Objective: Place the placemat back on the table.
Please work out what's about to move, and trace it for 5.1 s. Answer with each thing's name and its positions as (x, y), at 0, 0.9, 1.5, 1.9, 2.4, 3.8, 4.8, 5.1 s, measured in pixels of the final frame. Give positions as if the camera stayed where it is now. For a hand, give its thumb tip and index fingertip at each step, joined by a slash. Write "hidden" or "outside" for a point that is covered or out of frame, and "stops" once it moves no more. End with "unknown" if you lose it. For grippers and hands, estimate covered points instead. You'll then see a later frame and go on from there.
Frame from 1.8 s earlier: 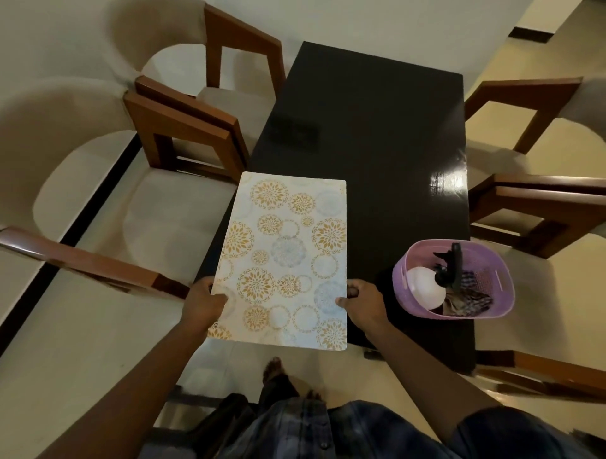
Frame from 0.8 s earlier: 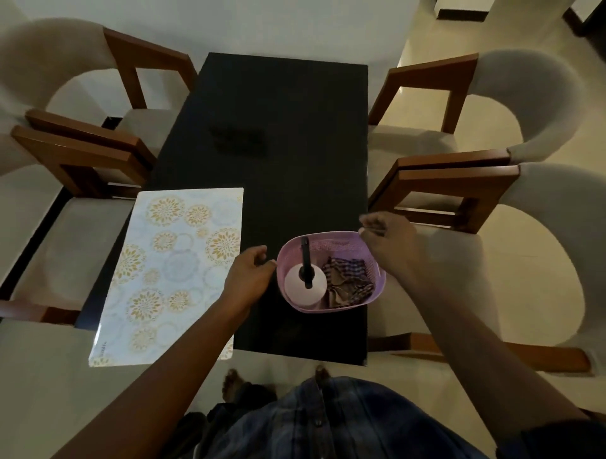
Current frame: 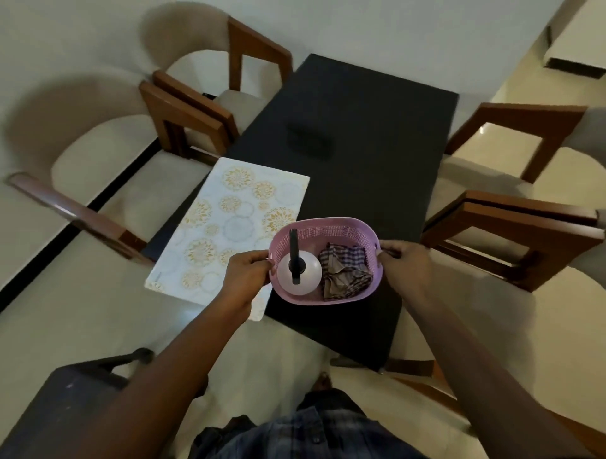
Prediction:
pink basket with spray bottle and cloth: (325, 261) outside (5, 455) (32, 445) (3, 455) (23, 434) (23, 434) hidden
white placemat with gold circles: (232, 232) (232, 232) (232, 232) (232, 232) (232, 232) (232, 232) (257, 203) (288, 161)
left hand: (271, 270)/(285, 260) outside outside outside outside (164, 271)/(162, 258) (156, 245)/(159, 240) (192, 191)/(196, 189)
right hand: (377, 250)/(368, 245) (31, 350)/(27, 345) (25, 402)/(29, 395) (45, 399)/(50, 395) (21, 415)/(31, 399) (243, 299)/(261, 285) (267, 280)/(269, 280) (297, 230)/(300, 227)

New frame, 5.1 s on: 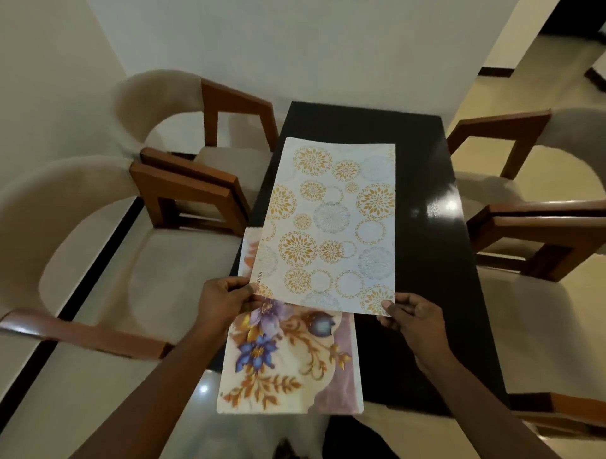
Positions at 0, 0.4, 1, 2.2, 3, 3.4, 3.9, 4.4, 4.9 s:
white placemat with gold circles: (329, 222) (327, 175) (319, 158) (321, 155) stops
purple floral placemat: (292, 341) (292, 341) (292, 341) (292, 341) (292, 341) (290, 317) (289, 319) (290, 325) (365, 249)
left hand: (251, 287)/(254, 284) (274, 204)/(274, 204) (273, 175)/(270, 176) (276, 177)/(272, 177) (252, 302)/(251, 304) (233, 392)/(225, 379) (228, 395)/(223, 387) (226, 413)/(225, 409) (304, 306)/(307, 302)
right hand: (386, 303)/(387, 298) (378, 212)/(379, 209) (353, 183)/(355, 181) (356, 188)/(361, 184) (335, 283)/(337, 279) (345, 389)/(352, 379) (343, 412)/(357, 393) (356, 397)/(357, 386) (421, 322)/(423, 315)

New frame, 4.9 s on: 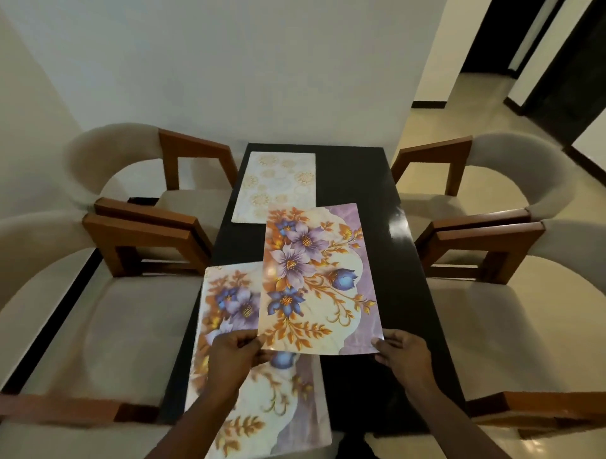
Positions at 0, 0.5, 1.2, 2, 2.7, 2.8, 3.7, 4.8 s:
purple floral placemat: (317, 276) (363, 200) (360, 189) stops
purple floral placemat: (258, 364) (258, 364) (258, 364) (258, 364) (258, 364) (258, 364) (246, 361) (341, 305)
left hand: (260, 341)/(263, 336) (330, 230)/(330, 228) (329, 216)/(327, 215) (327, 217)/(325, 217) (306, 273)/(307, 272) (293, 294)/(294, 292) (190, 453)/(182, 437) (281, 385)/(277, 379)
right hand: (375, 341)/(376, 333) (405, 234)/(406, 235) (401, 220)/(402, 219) (401, 220)/(402, 219) (369, 279)/(371, 275) (358, 297)/(359, 294) (305, 450)/(319, 430) (407, 381)/(407, 372)

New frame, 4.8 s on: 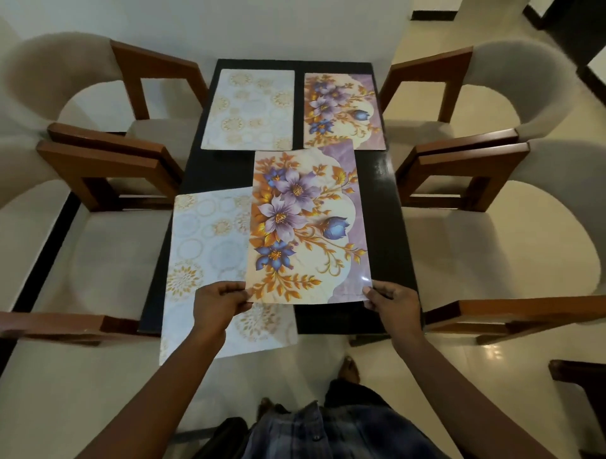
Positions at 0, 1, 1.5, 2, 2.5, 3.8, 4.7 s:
purple floral placemat: (307, 222) (354, 224) stops
white placemat with gold circles: (220, 265) (220, 265) (220, 265) (220, 265) (220, 265) (228, 267) (238, 225)
left hand: (248, 295)/(245, 290) (304, 285)/(302, 283) (308, 290)/(305, 287) (305, 288)/(304, 288) (275, 302)/(269, 303) (156, 339)/(154, 328) (166, 276)/(166, 271)
right hand: (366, 290)/(369, 282) (406, 283)/(411, 279) (410, 285)/(413, 281) (411, 288)/(416, 288) (360, 297)/(363, 296) (290, 322)/(286, 312) (277, 284)/(280, 279)

